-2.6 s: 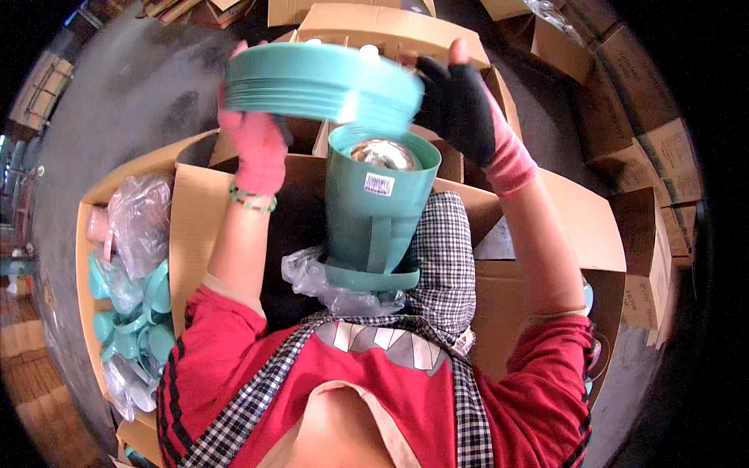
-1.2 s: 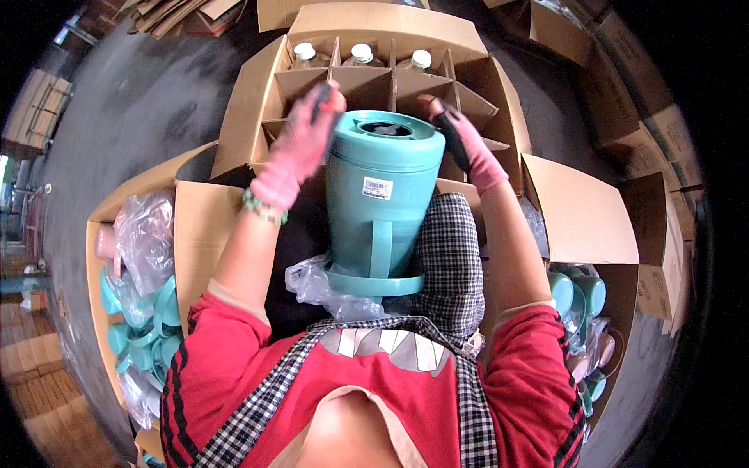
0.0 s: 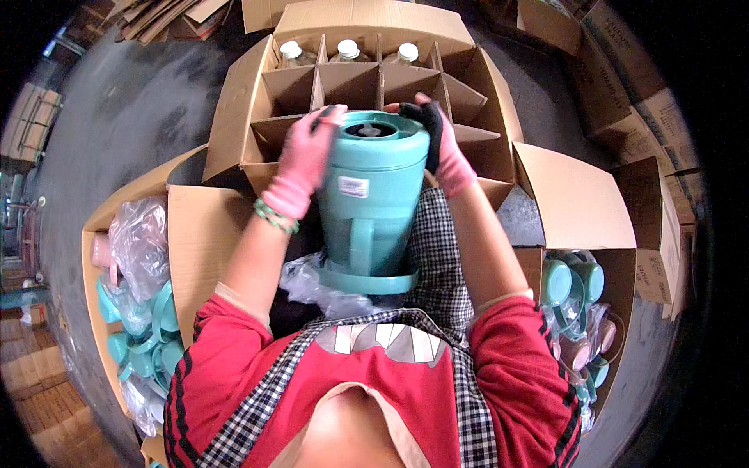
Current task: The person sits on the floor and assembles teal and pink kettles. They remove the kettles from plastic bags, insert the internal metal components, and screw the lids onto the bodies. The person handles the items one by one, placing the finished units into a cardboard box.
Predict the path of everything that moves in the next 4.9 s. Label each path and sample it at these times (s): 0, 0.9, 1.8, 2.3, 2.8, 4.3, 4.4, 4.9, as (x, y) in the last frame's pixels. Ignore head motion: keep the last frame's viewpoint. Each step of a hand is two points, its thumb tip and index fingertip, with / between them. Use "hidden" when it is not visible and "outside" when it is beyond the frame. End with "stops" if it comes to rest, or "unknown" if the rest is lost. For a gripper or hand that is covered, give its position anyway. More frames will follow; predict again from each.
teal kettle body: (370, 211) (368, 222) (361, 224) (358, 236) (365, 223) (367, 215) stops
teal screw-on lid: (374, 133) (382, 145) (366, 145) (400, 197) (388, 163) (362, 148) stops
clear plastic bag: (316, 288) (316, 288) (316, 288) (316, 288) (316, 288) (157, 216) (189, 213) (235, 88)
left hand: (335, 114)/(345, 114) (365, 132)/(360, 134) (325, 118)/(333, 125) (343, 143)/(361, 143) (327, 129)/(359, 126) (303, 253)/(308, 237) (351, 283)/(357, 256) (192, 103)/(193, 81)
right hand: (427, 100)/(401, 113) (409, 125)/(389, 121) (412, 136)/(394, 133) (429, 207)/(415, 202) (368, 152)/(394, 150) (364, 267)/(381, 181) (341, 228)/(352, 165) (415, 139)/(416, 132)

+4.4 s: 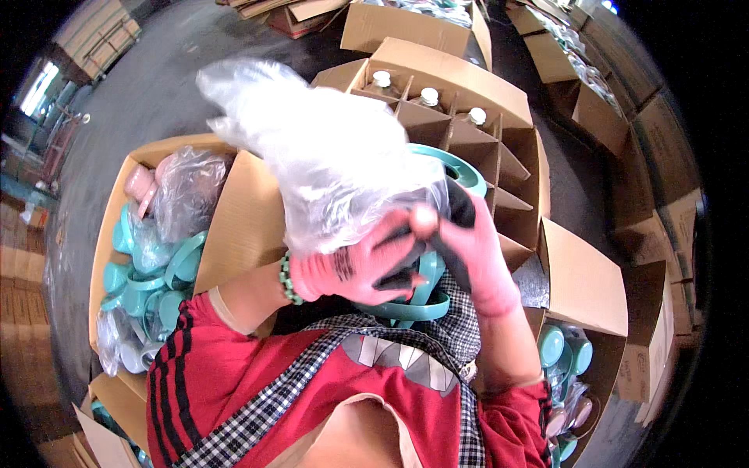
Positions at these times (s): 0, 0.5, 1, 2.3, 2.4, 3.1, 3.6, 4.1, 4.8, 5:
teal kettle body: (424, 263) (424, 263) (424, 263) (472, 248) (455, 240) (423, 259) (447, 262) (639, 400) (607, 346) (601, 359)
teal screw-on lid: (451, 167) (451, 167) (451, 167) (509, 171) (493, 147) (467, 168) hidden hidden hidden hidden
clear plastic bag: (328, 152) (369, 90) (413, 190) (499, 224) (469, 208) (461, 191) (500, 226) (639, 315) (579, 359) hidden
left hand: (401, 271)/(420, 245) (313, 85)/(314, 68) (322, 203)/(352, 199) (378, 340)/(405, 321) (377, 342)/(419, 313) (380, 218)/(381, 208) (433, 240)/(427, 226) (484, 284)/(496, 263) (429, 268)/(438, 256) (415, 267)/(418, 254)
right hand: (422, 216)/(434, 180) (476, 180)/(478, 176) (430, 309)/(432, 296) (455, 278)/(457, 266) (456, 278)/(457, 269) (435, 286)/(446, 261) (462, 280)/(473, 266) (590, 394)/(592, 391) (570, 388)/(569, 387) (561, 388)/(559, 390)

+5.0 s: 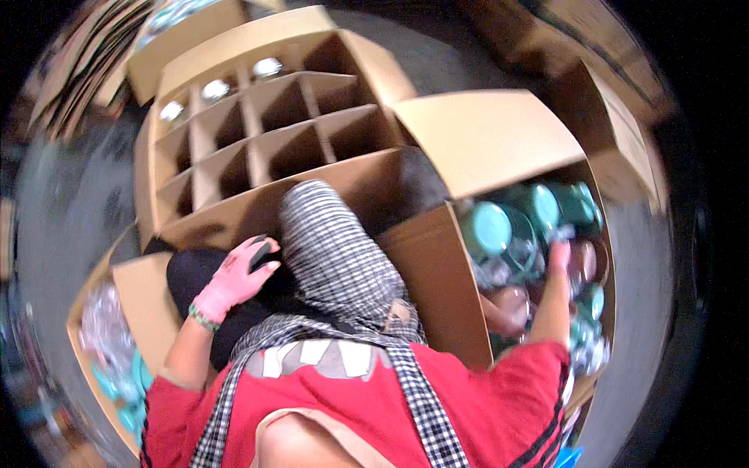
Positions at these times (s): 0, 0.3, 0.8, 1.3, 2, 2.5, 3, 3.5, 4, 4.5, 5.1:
pink kettle body: (105, 325) (105, 325) (119, 322) (73, 368) (111, 365) (207, 249) (234, 235) (265, 235) (208, 232) (257, 249) (275, 223)
clear plastic bag: (105, 328) (105, 328) (117, 335) (64, 363) (84, 323) (180, 254) (228, 270) (263, 318) (227, 327) (292, 321) (280, 299)
left hand: (275, 266)/(272, 250) (273, 278)/(266, 255) (136, 336)/(130, 337) (30, 322)/(35, 318) unknown
right hand: (554, 241)/(554, 244) (502, 201)/(516, 185) (291, 260)/(290, 243) (262, 252)/(244, 224) (200, 286)/(203, 211) (288, 254)/(285, 209) (323, 235)/(318, 223) (335, 296)/(322, 255) (305, 181)/(287, 135) (399, 115)/(379, 23) (264, 267)/(224, 246)

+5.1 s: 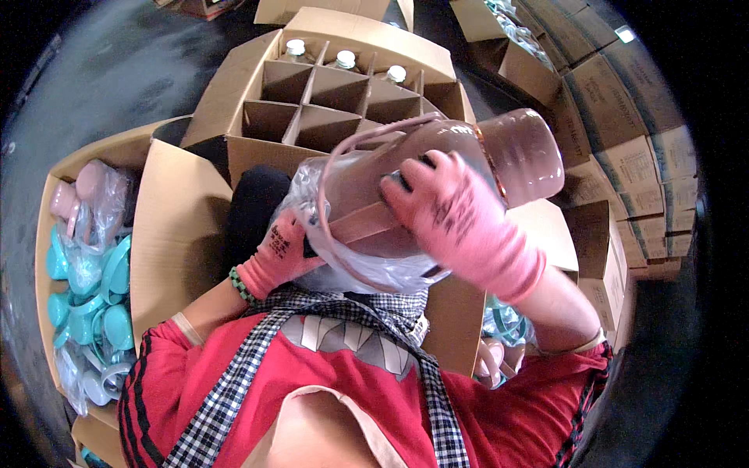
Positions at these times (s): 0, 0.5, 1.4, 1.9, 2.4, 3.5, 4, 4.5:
pink kettle body: (410, 193) (370, 103) (371, 193) (334, 183) (353, 199) (339, 189) stops
pink screw-on lid: hidden hidden (383, 136) (348, 121) (368, 125) (344, 68) (298, 79) (297, 78)
clear plastic bag: (345, 257) (329, 250) (284, 254) stops
left hand: (317, 251)/(311, 213) (334, 300)/(349, 290) (374, 124)/(354, 102) (320, 80)/(328, 102) (355, 119)/(334, 91) (318, 67)/(320, 66) (282, 80)/(286, 88) (272, 84)/(276, 87)
right hand: (416, 216)/(398, 182) (424, 204)/(428, 176) (433, 109)/(409, 116) (408, 125)/(401, 114) (423, 119)/(402, 117) (356, 101)/(364, 52) (390, 81)/(404, 74) (405, 63)/(417, 58)

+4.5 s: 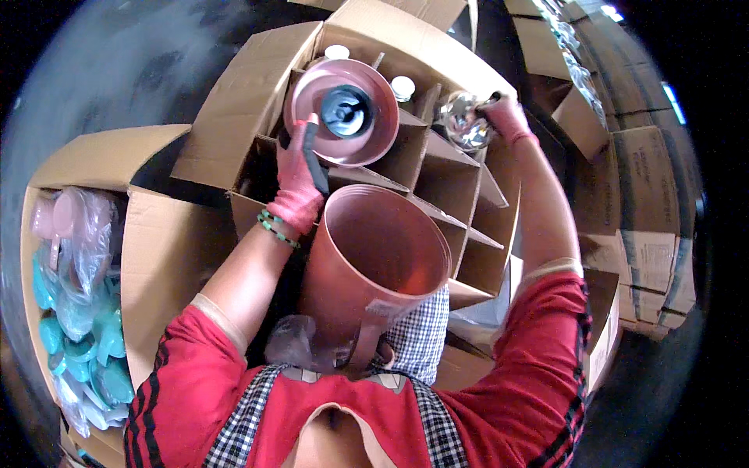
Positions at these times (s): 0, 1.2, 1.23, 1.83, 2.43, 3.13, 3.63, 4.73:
pink kettle body: (369, 269) (369, 269) (369, 269) (363, 289) (367, 299) (369, 301) (369, 304) (374, 294)
pink screw-on lid: (342, 112) (272, 199) (264, 204) (254, 250) (265, 240) (404, 206) (405, 222) (409, 217)
shiny silver flask liner: (465, 121) (407, 182) (402, 182) (373, 218) (368, 226) hidden hidden hidden
left hand: (307, 119)/(310, 114) (245, 170)/(279, 150) (248, 177)/(282, 158) (272, 201)/(307, 184) (280, 203)/(308, 183) (364, 227)/(370, 157) (360, 225)/(375, 184) (380, 184)/(385, 174)
right hand: (475, 107)/(490, 102) (459, 208)/(470, 159) (449, 214)/(472, 159) (374, 262)/(401, 228) (369, 272)/(387, 244) (467, 197)/(439, 177) (456, 222)/(436, 204) (484, 200)/(449, 193)

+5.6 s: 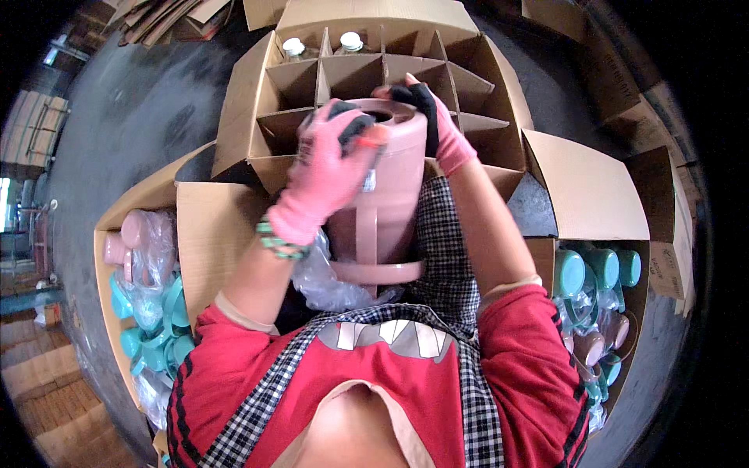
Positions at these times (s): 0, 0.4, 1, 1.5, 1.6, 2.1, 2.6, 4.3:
pink kettle body: (377, 205) (366, 211) (373, 215) (352, 217) (349, 217) (357, 214) (393, 196) (371, 197)
pink screw-on lid: (380, 121) (367, 128) (394, 153) (375, 167) (380, 168) (384, 163) (410, 135) (368, 115)
clear plastic bag: (324, 281) (324, 281) (324, 281) (324, 281) (324, 281) (324, 281) (324, 281) (269, 61)
left hand: (370, 127)/(354, 119) (356, 121)/(337, 122) (323, 123)/(356, 123) (335, 126)/(355, 120) (331, 121)/(348, 117) (333, 120)/(358, 123) (332, 168)/(335, 155) (216, 74)/(247, 49)
right hand: (411, 78)/(386, 96) (401, 93)/(380, 96) (405, 140)/(390, 108) (378, 159)/(380, 154) (427, 172)/(403, 166) (401, 167)/(399, 150) (396, 259)/(390, 256) (436, 87)/(422, 69)

